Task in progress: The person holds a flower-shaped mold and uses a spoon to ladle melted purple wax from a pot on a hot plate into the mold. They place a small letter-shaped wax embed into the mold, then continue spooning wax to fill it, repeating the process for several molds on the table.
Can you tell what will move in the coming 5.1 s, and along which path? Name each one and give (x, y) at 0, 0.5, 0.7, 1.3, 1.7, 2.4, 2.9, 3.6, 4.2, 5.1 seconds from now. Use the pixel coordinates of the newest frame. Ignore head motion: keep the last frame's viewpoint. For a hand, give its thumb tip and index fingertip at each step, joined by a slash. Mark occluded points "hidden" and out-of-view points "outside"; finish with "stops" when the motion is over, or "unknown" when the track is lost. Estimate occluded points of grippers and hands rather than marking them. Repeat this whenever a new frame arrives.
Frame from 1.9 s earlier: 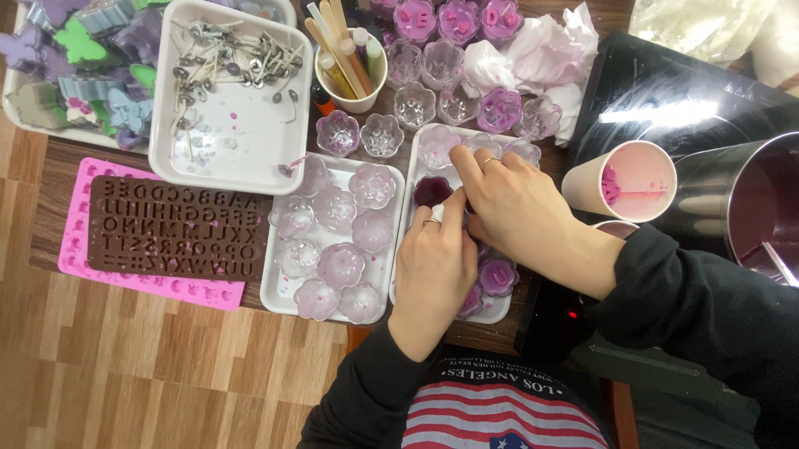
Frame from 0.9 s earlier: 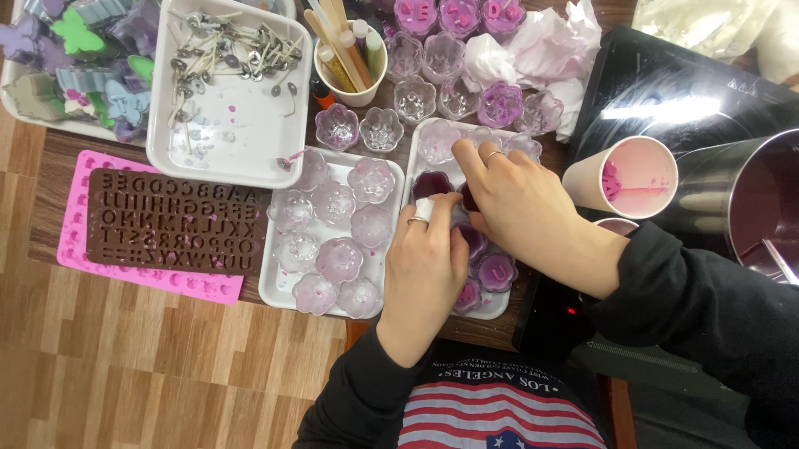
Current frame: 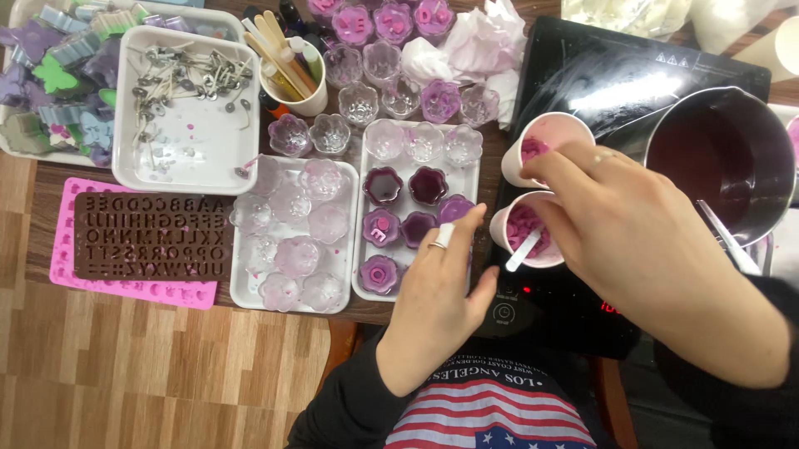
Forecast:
pink-stained paper cup with wax letters: (549, 146) (551, 152) (550, 156) (661, 281) outside outside outside outside outside outside
paper cup with wax letters and tweezers: (527, 231) (547, 231) (543, 234) (659, 402) outside outside outside outside (787, 317) (790, 256)
left hand: (493, 274)/(479, 204) (540, 263)/(516, 197) (537, 262)/(513, 204) (608, 412)/(617, 334) outside outside outside outside (779, 339)/outside outside
right hand: (535, 205)/(539, 168) (585, 214)/(567, 181) (576, 203)/(566, 192) (700, 355)/(706, 337) outside outside outside outside outside outside

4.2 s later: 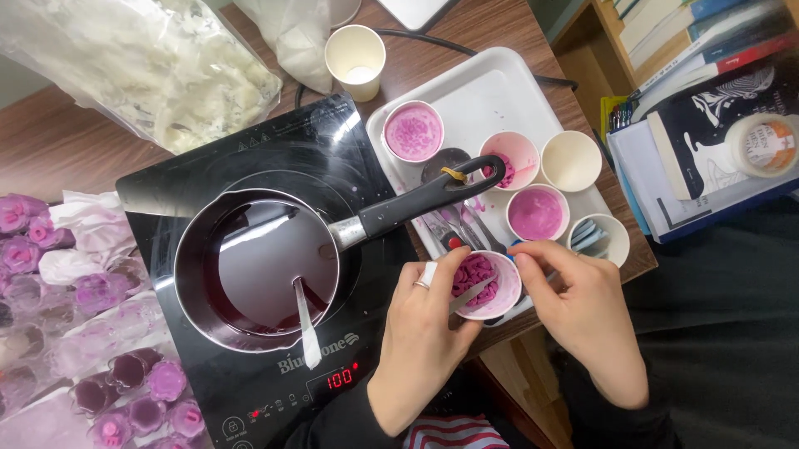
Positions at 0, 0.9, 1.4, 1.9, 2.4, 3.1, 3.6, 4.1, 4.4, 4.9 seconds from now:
pink-stained paper cup with wax letters: (508, 161) (508, 161) (518, 131) (517, 118) stops
paper cup with wax letters and tweezers: (484, 284) (485, 207) (496, 180) (504, 177) (481, 185) stops
left hand: (475, 318)/(466, 249) (488, 300)/(440, 215) (493, 301)/(444, 220) (506, 309)/(482, 232) (491, 303)/(488, 246) outside outside outside outside (123, 448)/(85, 439)
right hand: (518, 259)/(517, 246) (511, 210)/(522, 199) (523, 182)/(529, 174) (535, 165)/(532, 155) (531, 195)/(540, 177) (256, 400)/(241, 396) outside outside/(182, 440) outside/(178, 444) (163, 369)/(146, 353)

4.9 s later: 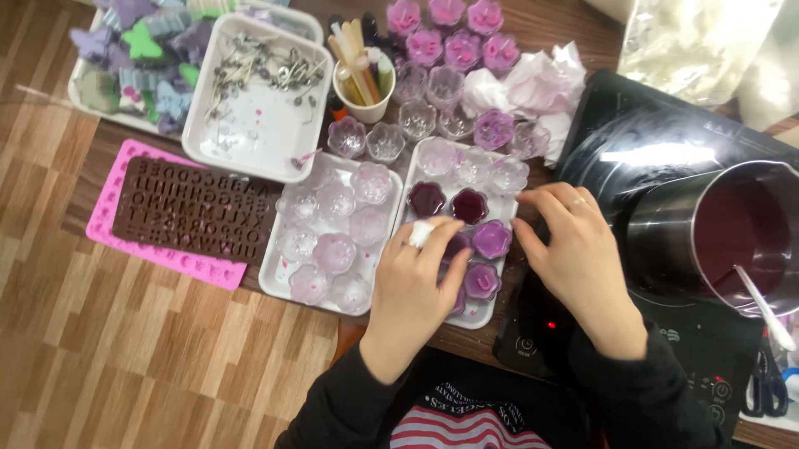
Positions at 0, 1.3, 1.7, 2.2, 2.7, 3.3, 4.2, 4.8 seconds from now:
clear flower-shaped mold: (507, 175) (562, 200) (672, 312) (699, 348) (696, 344) (705, 341) (693, 323) (691, 317)
long metal spoon: (760, 302) (760, 302) (760, 302) (760, 302) (760, 304) (790, 270) outside (757, 291)
left hand: (464, 252)/(457, 222) (514, 257)/(505, 205) (628, 343)/(648, 269) (691, 370)/(689, 304) (682, 370)/(689, 308) (690, 366)/(699, 302) (685, 349)/(682, 292) (682, 343)/(675, 282)
right hand: (516, 221)/(521, 199) (540, 220)/(562, 173) (638, 323)/(684, 285) (760, 372)/outside (752, 343)/(787, 336) outside outside outside

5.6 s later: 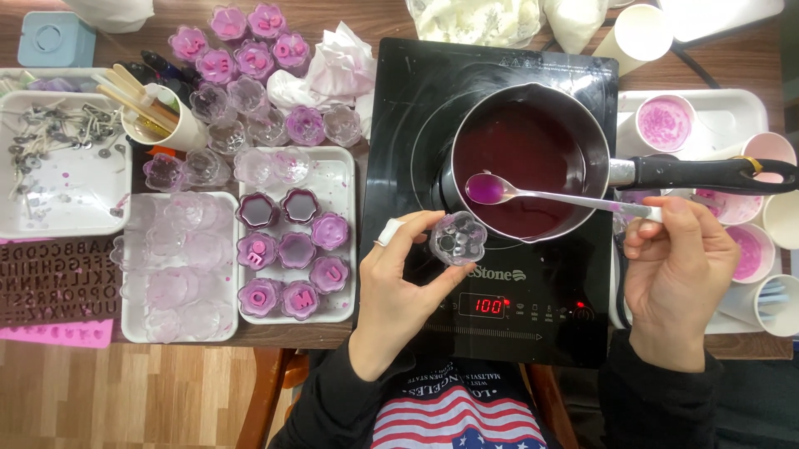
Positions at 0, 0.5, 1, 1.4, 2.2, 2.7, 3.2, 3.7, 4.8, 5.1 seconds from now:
long metal spoon: (562, 198) (565, 225) (559, 267) (567, 223) (545, 202) (568, 198) (557, 246) (562, 277) (541, 200) (548, 197)
right hand: (673, 206)/(653, 212) (691, 223)/(670, 231) (707, 302)/(685, 283) (705, 232)/(674, 247) (650, 210)/(628, 216) (686, 210)/(665, 221) (686, 243)/(660, 250) (699, 340)/(686, 305) (643, 212)/(621, 218) (655, 211)/(634, 219)

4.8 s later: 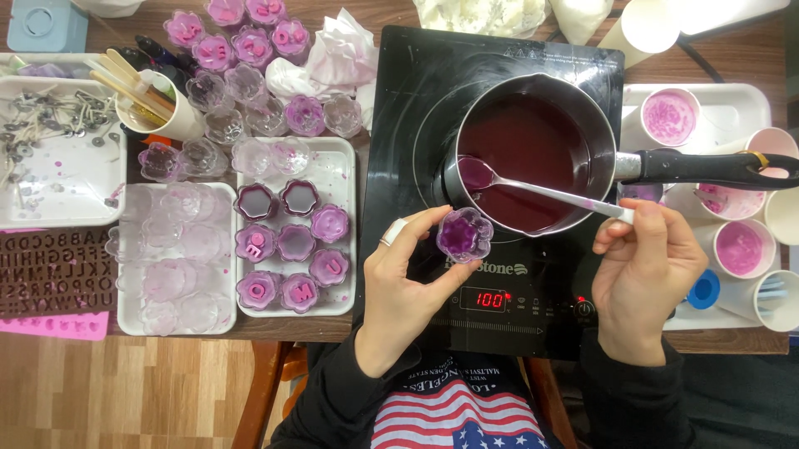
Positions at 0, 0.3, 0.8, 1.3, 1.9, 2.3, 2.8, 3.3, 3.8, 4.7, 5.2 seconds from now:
long metal spoon: (544, 192) (551, 189) (578, 211) (573, 255) (589, 212) (565, 201) (554, 193) (583, 200) (560, 243) (571, 193) (549, 197)
right hand: (648, 205)/(626, 211) (660, 204)/(639, 212) (709, 220)/(685, 232) (707, 272)/(678, 282) (717, 248)/(689, 252) (669, 220)/(646, 219) (662, 208)/(641, 214) (713, 211)/(686, 225) (692, 248)/(660, 256) (687, 222)/(659, 224) (652, 206)/(627, 214)

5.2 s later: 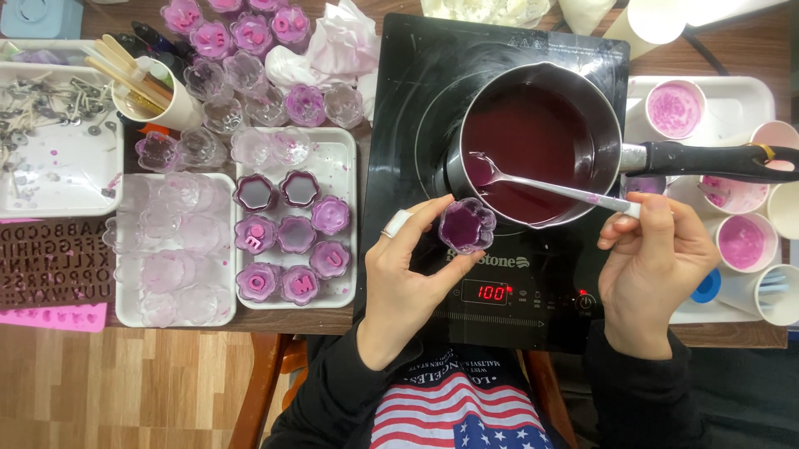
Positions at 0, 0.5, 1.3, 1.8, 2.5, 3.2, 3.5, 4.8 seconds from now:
long metal spoon: (553, 188) (568, 181) (561, 245) (562, 244) (568, 191) (573, 180) (584, 188) (589, 191)
right hand: (659, 198)/(633, 206) (684, 202)/(663, 209) (693, 261)/(664, 272) (703, 254)/(668, 267) (667, 208)/(645, 209) (691, 199)/(668, 205) (717, 197)/(689, 211) (722, 221)/(690, 231)

